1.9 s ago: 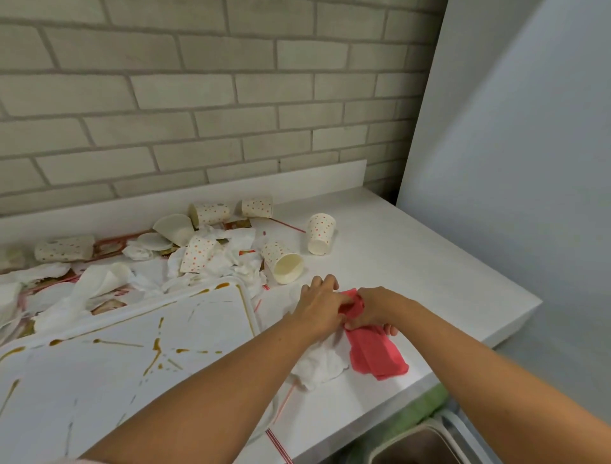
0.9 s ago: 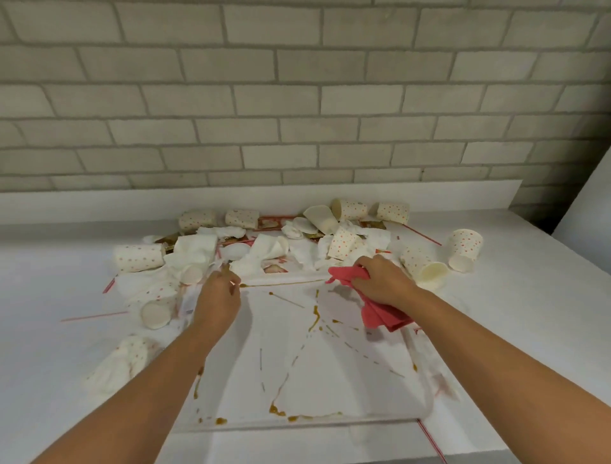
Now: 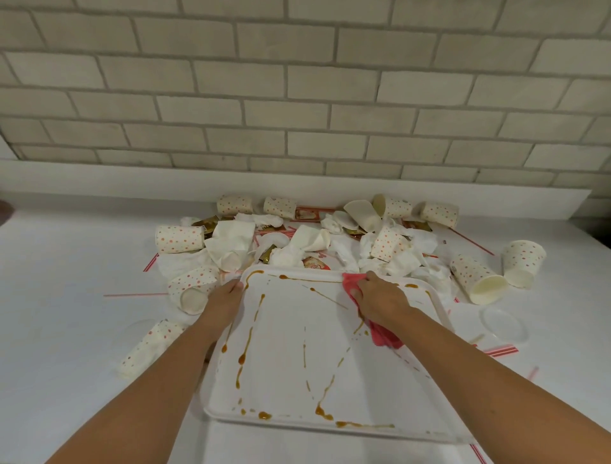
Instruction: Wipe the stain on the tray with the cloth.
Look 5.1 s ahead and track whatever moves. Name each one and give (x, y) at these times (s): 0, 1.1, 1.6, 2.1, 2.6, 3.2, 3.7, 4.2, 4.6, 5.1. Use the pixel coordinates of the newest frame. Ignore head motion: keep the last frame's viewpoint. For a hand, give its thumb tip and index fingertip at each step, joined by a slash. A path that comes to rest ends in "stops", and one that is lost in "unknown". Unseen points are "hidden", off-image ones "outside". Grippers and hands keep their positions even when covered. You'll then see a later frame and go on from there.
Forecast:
red cloth: (370, 320) (338, 315) (322, 314) (296, 324) (278, 302) (277, 304) (310, 304) (288, 343) (278, 340) (292, 330)
white plastic tray: (329, 349) (332, 347) (333, 345) (333, 340) (334, 338) (336, 339) (335, 338) (337, 337) stops
left hand: (239, 281)/(251, 286) (240, 283)/(254, 274) (241, 284)/(249, 273) (240, 283)/(251, 272) (241, 284)/(252, 277) (238, 283)/(251, 276) (239, 286)/(251, 274) stops
right hand: (359, 291)/(358, 287) (314, 284)/(307, 270) (295, 286)/(287, 279) (269, 302)/(253, 297) (258, 275)/(255, 269) (262, 282)/(249, 279) (289, 284)/(276, 283) (268, 336)/(249, 334) (253, 323)/(244, 327) (271, 316)/(256, 314)

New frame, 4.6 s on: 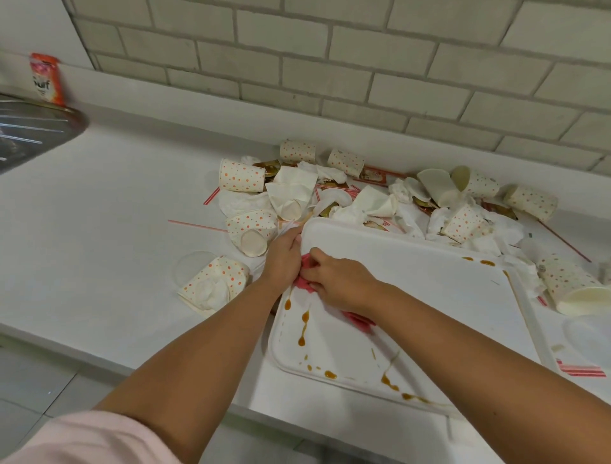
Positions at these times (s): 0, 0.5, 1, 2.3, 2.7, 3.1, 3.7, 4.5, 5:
red cloth: (332, 300) (348, 294) (361, 306) (341, 330) (371, 355) (376, 295) (364, 286) (414, 270) (451, 271)
left hand: (296, 236)/(308, 226) (297, 237)/(309, 225) (297, 236)/(308, 224) (297, 235)/(309, 228) (295, 237)/(305, 238) (302, 233)/(301, 225) (378, 278)/(376, 257) (425, 259)/(415, 248) (464, 262)/(451, 254)
right hand: (310, 279)/(298, 279) (330, 275)/(313, 270) (342, 292)/(322, 283) (321, 315)/(302, 310) (347, 335)/(321, 329) (375, 256)/(372, 244) (526, 300)/(510, 283) (545, 336)/(544, 333) (541, 335)/(545, 332)

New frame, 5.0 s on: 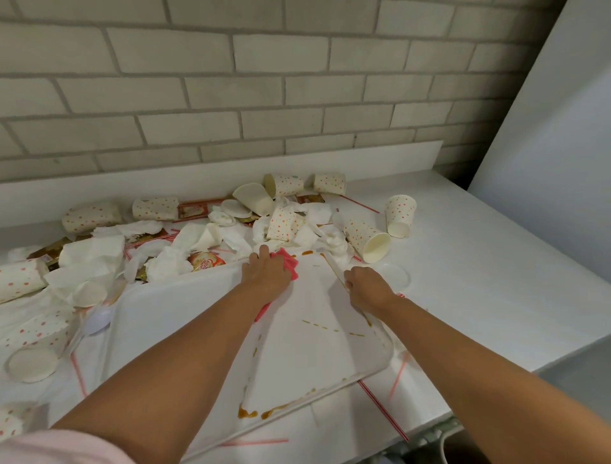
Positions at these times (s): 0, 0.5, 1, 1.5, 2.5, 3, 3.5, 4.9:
red cloth: (281, 273) (299, 270) (294, 270) (317, 267) (322, 296) (322, 286) (288, 290) (331, 303)
left hand: (285, 261)/(277, 257) (301, 260)/(300, 249) (295, 264)/(297, 257) (320, 258)/(319, 256) (322, 287)/(342, 277) (329, 280)/(339, 271) (288, 283)/(302, 272) (328, 305)/(344, 288)
right hand: (359, 290)/(354, 289) (357, 286)/(352, 292) (359, 288)/(356, 289) (359, 292)/(351, 288) (347, 281)/(345, 293) (352, 282)/(341, 282) (363, 293)/(340, 273) (351, 284)/(345, 294)

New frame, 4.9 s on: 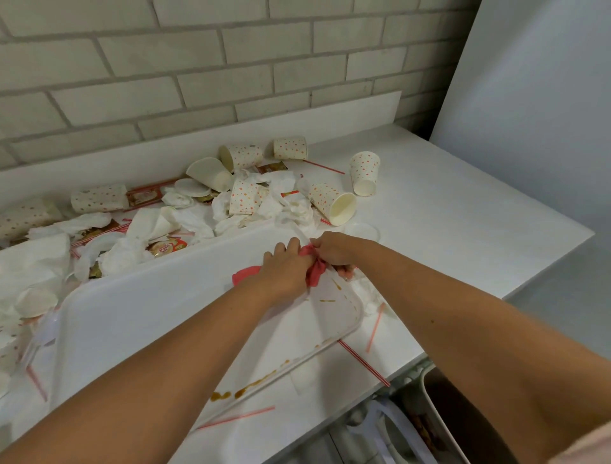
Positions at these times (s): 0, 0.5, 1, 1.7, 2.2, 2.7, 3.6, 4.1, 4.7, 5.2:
red cloth: (304, 270) (298, 275) (296, 294) (312, 318) (311, 318) (296, 316) (278, 311) (244, 320) (222, 361) (207, 387)
white plastic tray: (208, 320) (208, 319) (210, 322) (212, 325) (206, 322) (211, 334) (204, 327) (206, 321) (207, 314) (205, 314)
left hand: (300, 273)/(316, 253) (302, 274)/(325, 262) (291, 289)/(327, 284) (309, 312)/(347, 315) (301, 311)/(337, 300) (134, 308)/(142, 292) (63, 333)/(76, 350) (56, 331)/(75, 331) (59, 326)/(76, 342) (59, 324)/(81, 335)
right hand: (322, 248)/(318, 260) (329, 256)/(315, 251) (333, 257)/(311, 255) (337, 261)/(315, 243) (331, 263)/(314, 245) (251, 287)/(245, 265) (254, 311)/(245, 296) (224, 315)/(209, 308) (202, 367)/(188, 366) (179, 398)/(161, 404)

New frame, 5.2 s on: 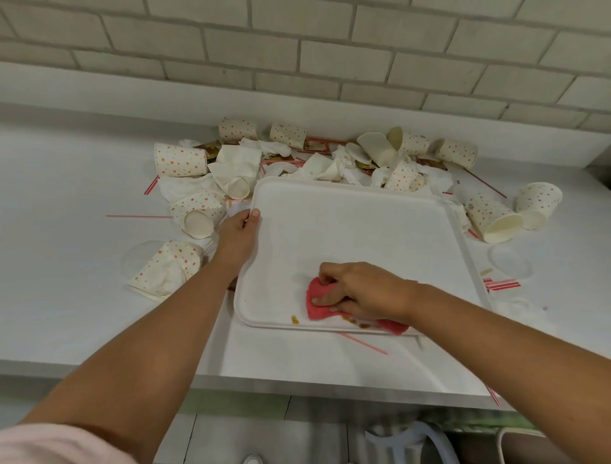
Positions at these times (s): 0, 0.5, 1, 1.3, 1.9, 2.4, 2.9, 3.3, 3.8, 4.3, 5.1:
red cloth: (344, 306) (287, 295) (357, 299) (352, 314) (410, 323) (533, 323) (487, 358) (405, 347) (460, 342) (328, 328) (321, 172)
white plastic tray: (356, 254) (362, 258) (352, 248) (358, 251) (361, 251) (376, 240) (371, 235) (373, 240) (377, 237) (407, 212) (406, 198)
left hand: (256, 209)/(263, 224) (259, 210)/(266, 228) (256, 209)/(262, 224) (259, 208)/(266, 209) (266, 204)/(271, 215) (273, 182)/(272, 202) (267, 179)/(270, 202) (265, 181)/(270, 205) (271, 174)/(283, 172) (286, 155)/(302, 161) (289, 129)/(310, 129)
right hand: (323, 302)/(305, 299) (255, 291)/(251, 295) (330, 295)/(311, 294) (328, 313)/(312, 314) (387, 322)/(381, 311) (476, 298)/(470, 300) (442, 309)/(453, 319) (368, 303)/(377, 315) (419, 299)/(429, 308) (292, 278)/(301, 287) (318, 108)/(317, 108)

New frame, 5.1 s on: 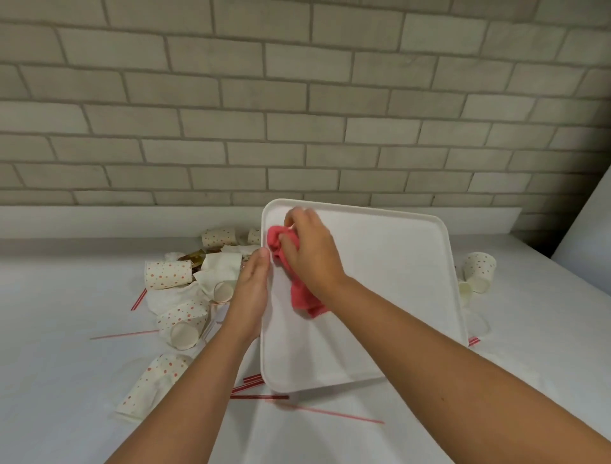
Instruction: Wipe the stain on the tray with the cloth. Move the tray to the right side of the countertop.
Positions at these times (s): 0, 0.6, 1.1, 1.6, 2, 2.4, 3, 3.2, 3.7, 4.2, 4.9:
red cloth: (296, 276) (315, 231) (395, 227) (471, 236) (482, 253) (407, 265) (445, 287) (513, 320) (583, 311) outside outside
white plastic tray: (363, 292) (394, 293) (399, 285) (395, 279) (387, 277) (393, 264) (401, 244) (426, 231) (550, 213) outside (585, 270)
left hand: (267, 246)/(283, 245) (286, 236)/(302, 236) (297, 228)/(312, 229) (291, 221)/(309, 225) (289, 223)/(306, 224) (298, 220)/(314, 222) (327, 218)/(340, 225) (363, 220)/(371, 221) (502, 231)/(482, 222) (560, 278)/(570, 276) (571, 303)/(579, 308)
right hand: (287, 229)/(287, 228) (319, 243)/(306, 196) (411, 220)/(392, 201) (481, 223)/(482, 197) (496, 240)/(503, 219) (411, 258)/(412, 228) (455, 260)/(457, 229) (540, 292)/(523, 272) (600, 262)/(577, 273) outside outside

